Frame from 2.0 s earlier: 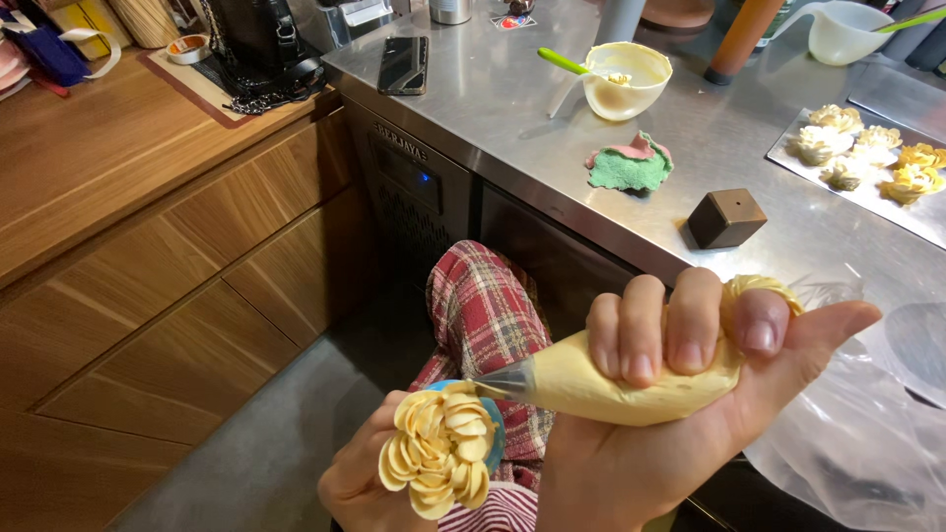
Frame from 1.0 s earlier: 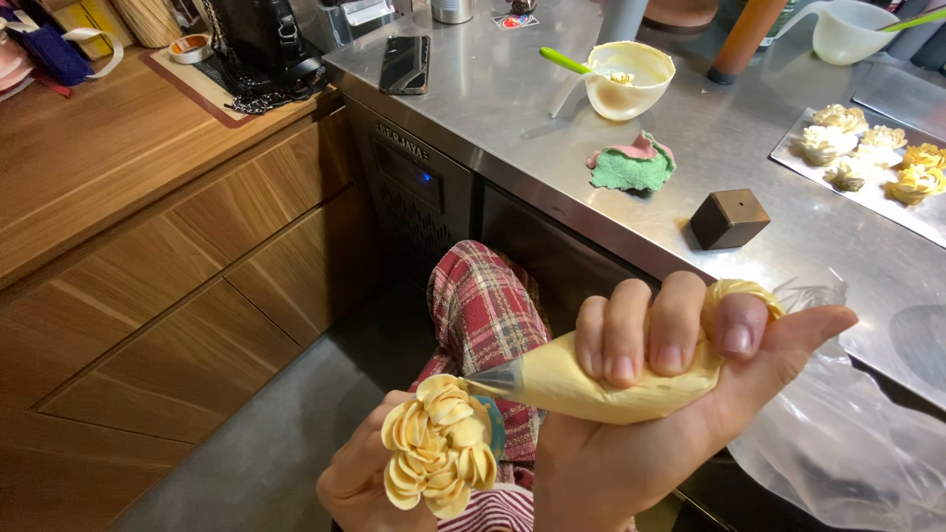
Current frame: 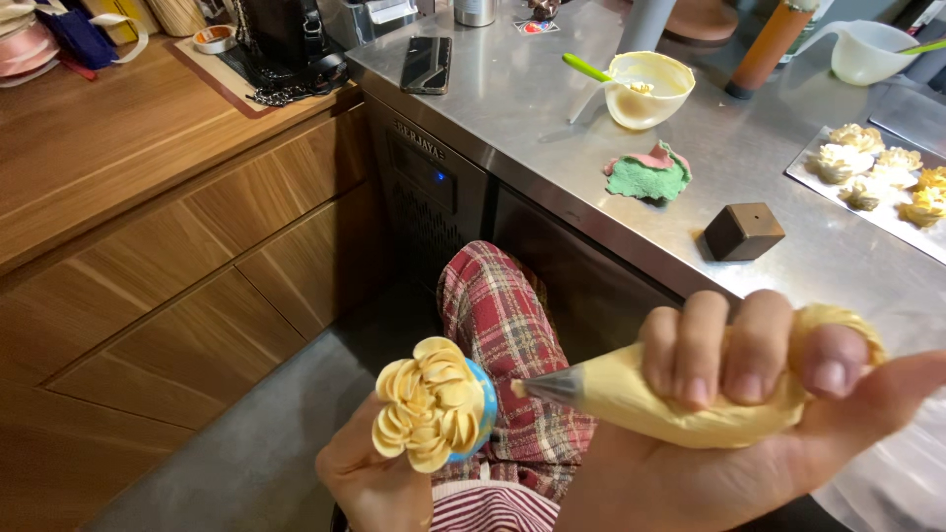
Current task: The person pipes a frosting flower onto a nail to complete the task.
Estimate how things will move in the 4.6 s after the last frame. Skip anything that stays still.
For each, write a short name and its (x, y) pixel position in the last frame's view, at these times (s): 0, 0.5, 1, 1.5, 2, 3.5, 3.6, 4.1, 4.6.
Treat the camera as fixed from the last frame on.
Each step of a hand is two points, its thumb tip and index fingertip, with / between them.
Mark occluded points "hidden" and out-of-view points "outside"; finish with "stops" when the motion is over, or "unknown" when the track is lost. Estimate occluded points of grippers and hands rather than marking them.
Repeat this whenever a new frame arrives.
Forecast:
piping bag of yellow frosting: (689, 399) (667, 403) (671, 406) (676, 410) (671, 401) (666, 395) (663, 396) (685, 401) (686, 400)
blue flower nail with yellow frosting flower: (435, 403) (455, 415) (463, 420) (463, 423) (457, 437) (457, 448) stops
left hand: (438, 412)/(399, 375) (458, 435)/(443, 415) (463, 436)/(453, 428) (462, 445)/(453, 428) (459, 444)/(442, 434) (450, 502)/(448, 454) (459, 508)/(444, 459) (450, 486)/(455, 462) (468, 492)/(455, 452)
right hand: (927, 376)/(811, 389) (922, 396)/(763, 412) (927, 400)/(783, 423) (917, 401)/(797, 428) (899, 388)/(779, 400) (911, 335)/(764, 385) (908, 336)/(762, 385) (940, 346)/(804, 397) (930, 370)/(801, 400)

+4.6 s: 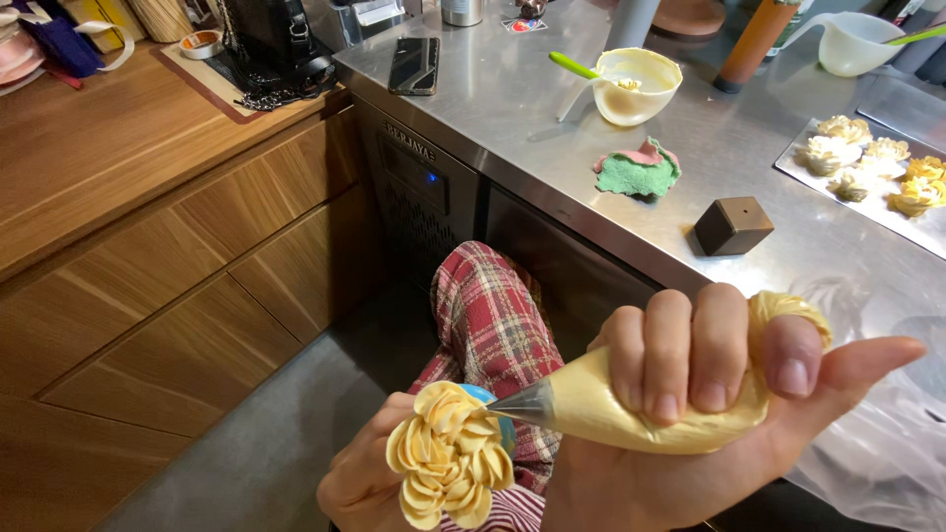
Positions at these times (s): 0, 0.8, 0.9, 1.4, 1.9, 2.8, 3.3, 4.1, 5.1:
piping bag of yellow frosting: (665, 399) (657, 397) (654, 399) (644, 406) (655, 394) (640, 384) (653, 385) (653, 390) (636, 389)
blue flower nail with yellow frosting flower: (451, 451) (451, 453) (451, 453) (441, 459) (422, 439) (439, 454) stops
left hand: (455, 496)/(443, 456) (456, 483)/(444, 460) (455, 486)/(418, 434) (449, 494)/(410, 439) (409, 481)/(367, 405) (445, 505)/(441, 456) (454, 506)/(439, 461) (463, 494)/(438, 467) (447, 486)/(436, 459)
right hand: (904, 363)/(776, 397) (869, 365)/(765, 397) (864, 362)/(764, 397) (855, 368)/(742, 403) (868, 357)/(754, 383) (848, 307)/(736, 356) (869, 323)/(753, 360) (864, 348)/(760, 370) (837, 347)/(737, 369)

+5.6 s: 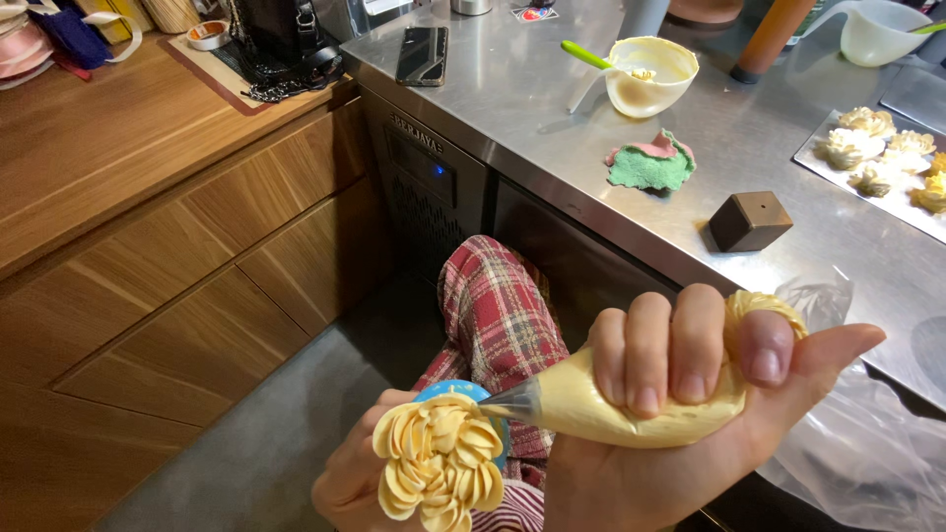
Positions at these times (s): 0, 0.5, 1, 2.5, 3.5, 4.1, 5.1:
piping bag of yellow frosting: (646, 396) (677, 381) (639, 388) (674, 405) (677, 411) (660, 402) (660, 375)
left hand: (449, 492)/(435, 457) (447, 499)/(444, 447) (451, 507)/(442, 455) (437, 497)/(454, 460) (449, 488)/(455, 462) (440, 512)/(444, 470) (434, 483)/(450, 419)
right hand: (866, 353)/(745, 382) (915, 329)/(802, 360) (857, 286)/(744, 347) (941, 310)/(815, 374) (940, 351)/(809, 399) (907, 350)/(777, 383) (893, 280)/(766, 332)

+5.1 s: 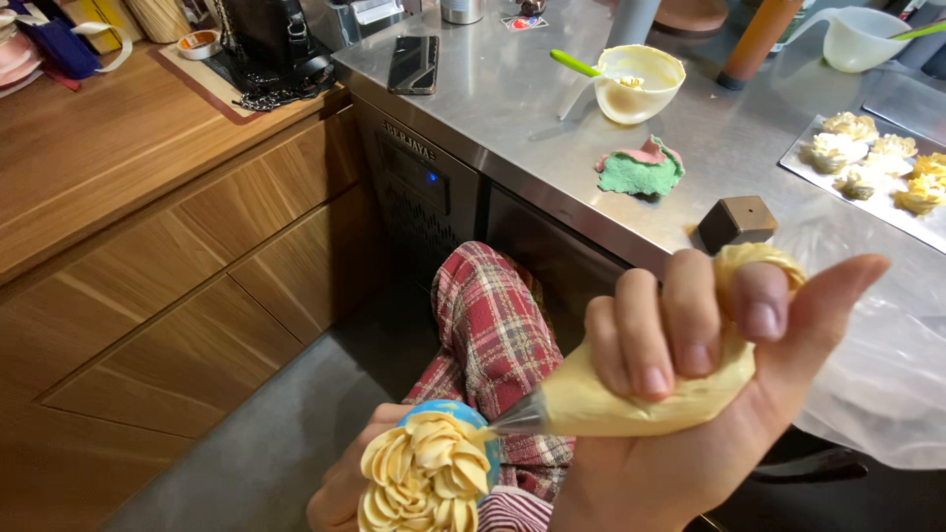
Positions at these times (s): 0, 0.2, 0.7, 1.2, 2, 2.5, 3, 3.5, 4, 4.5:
piping bag of yellow frosting: (650, 384) (640, 392) (641, 398) (648, 394) (647, 394) (637, 390) (630, 388) (619, 392) (649, 393) (621, 399)
left hand: (430, 494)/(446, 428) (426, 490)/(443, 432) (415, 510)/(444, 454) (422, 501)/(432, 428) (435, 497)/(437, 477) (416, 505)/(436, 466) (428, 503)/(439, 471) (436, 494)/(434, 478) (423, 494)/(419, 451) (424, 523)/(431, 470)
right hand: (872, 288)/(751, 342) (858, 288)/(743, 354) (860, 294)/(749, 359) (880, 309)/(761, 363) (881, 331)/(760, 369) (856, 333)/(740, 365) (839, 330)/(731, 358) (826, 331)/(713, 362) (867, 345)/(750, 365) (843, 306)/(720, 366)

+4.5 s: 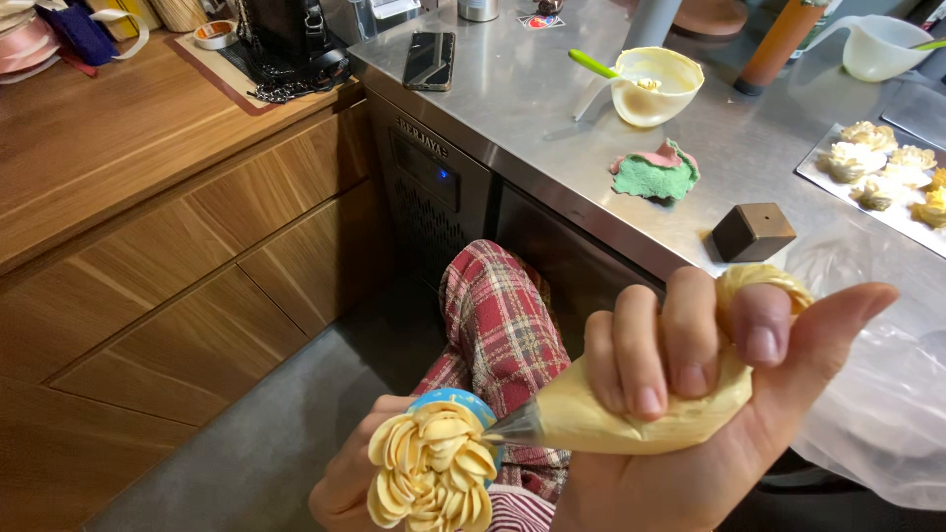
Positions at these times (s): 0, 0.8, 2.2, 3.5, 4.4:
piping bag of yellow frosting: (647, 400) (667, 406) (652, 404) (647, 394) (665, 399)
left hand: (438, 518)/(443, 466) (453, 505)/(443, 463) (418, 514)/(419, 482) (421, 491)/(435, 461) (428, 494)/(439, 456)
right hand: (882, 314)/(754, 371) (915, 332)/(796, 386) (872, 359)/(762, 387) (859, 291)/(752, 346) (894, 312)/(784, 368)

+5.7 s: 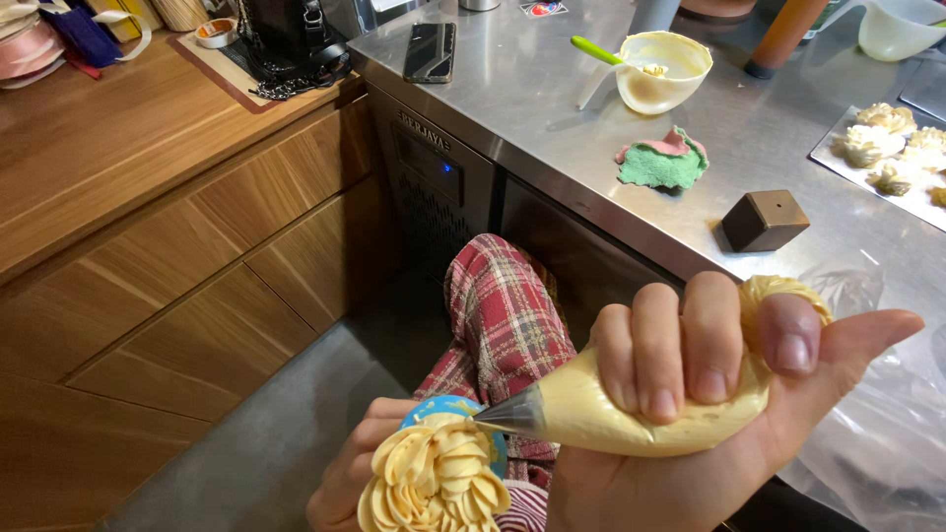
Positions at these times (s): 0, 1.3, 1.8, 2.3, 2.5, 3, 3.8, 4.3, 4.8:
piping bag of yellow frosting: (656, 398) (634, 398) (654, 349) (664, 350) (661, 360) (632, 378) stops
blue flower nail with yellow frosting flower: (435, 471) (429, 467) (402, 379) (452, 427) (450, 429) (445, 436) (445, 440) stops
left hand: (427, 496)/(439, 469) (409, 495)/(436, 468) (413, 382)/(405, 380) (459, 429)/(449, 425) (470, 427)/(450, 436) (460, 427)/(454, 426) (438, 436)/(429, 399) (433, 433)/(406, 396) (437, 464)/(403, 406)
right hand: (899, 344)/(774, 373) (859, 339)/(736, 374) (840, 308)/(738, 326) (847, 282)/(750, 313) (851, 282)/(749, 321) (820, 285)/(715, 336) (827, 306)/(727, 343) (830, 315)/(735, 345) (822, 315)/(729, 344)

